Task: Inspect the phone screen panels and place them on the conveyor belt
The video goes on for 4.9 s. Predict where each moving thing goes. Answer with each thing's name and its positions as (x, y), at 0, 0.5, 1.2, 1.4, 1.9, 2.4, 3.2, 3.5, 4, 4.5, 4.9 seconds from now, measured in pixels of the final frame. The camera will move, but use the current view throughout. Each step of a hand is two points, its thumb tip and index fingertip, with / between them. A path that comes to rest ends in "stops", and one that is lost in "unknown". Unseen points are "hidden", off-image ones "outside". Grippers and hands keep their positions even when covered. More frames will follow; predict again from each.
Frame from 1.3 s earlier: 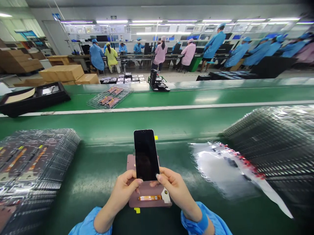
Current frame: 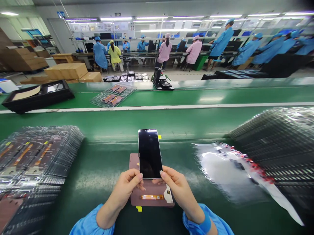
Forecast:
black phone screen panel: (150, 154) (150, 155) (142, 175) (143, 176) (142, 178) (142, 178) (141, 176) (140, 177) (125, 129) (114, 123) (114, 123)
left hand: (144, 174)/(142, 183) (141, 173)/(142, 178) (124, 162)/(130, 157) (124, 163)/(130, 159) (123, 164)/(130, 162) (124, 165)/(130, 163) (117, 160)/(122, 165) (116, 157)/(123, 158) (122, 127)/(122, 121) (122, 130)/(112, 122) (124, 143)/(120, 135)
right hand: (160, 171)/(152, 167) (160, 172)/(152, 172) (153, 187)/(150, 199) (154, 189)/(149, 198) (153, 192)/(153, 204) (151, 189)/(151, 201) (151, 188)/(149, 198) (152, 188)/(151, 200) (167, 154)/(156, 152) (160, 153)/(156, 151) (170, 150)/(163, 151)

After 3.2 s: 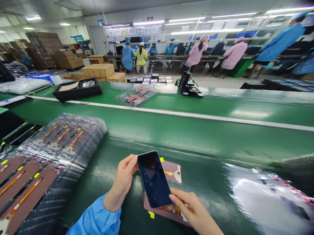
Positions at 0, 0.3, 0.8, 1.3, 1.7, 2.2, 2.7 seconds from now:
black phone screen panel: (155, 179) (153, 180) (143, 129) (133, 121) stops
left hand: (138, 156)/(142, 163) (137, 154)/(143, 157) (143, 125)/(144, 120) (143, 129)/(134, 119) (142, 142)/(139, 133) (142, 139)/(139, 131) (131, 162)/(128, 151)
right hand: (169, 194)/(164, 205) (171, 195)/(167, 207) (193, 164)/(177, 159) (182, 161)/(177, 158) (194, 161)/(184, 160) (191, 156)/(186, 156) (187, 164)/(183, 163)

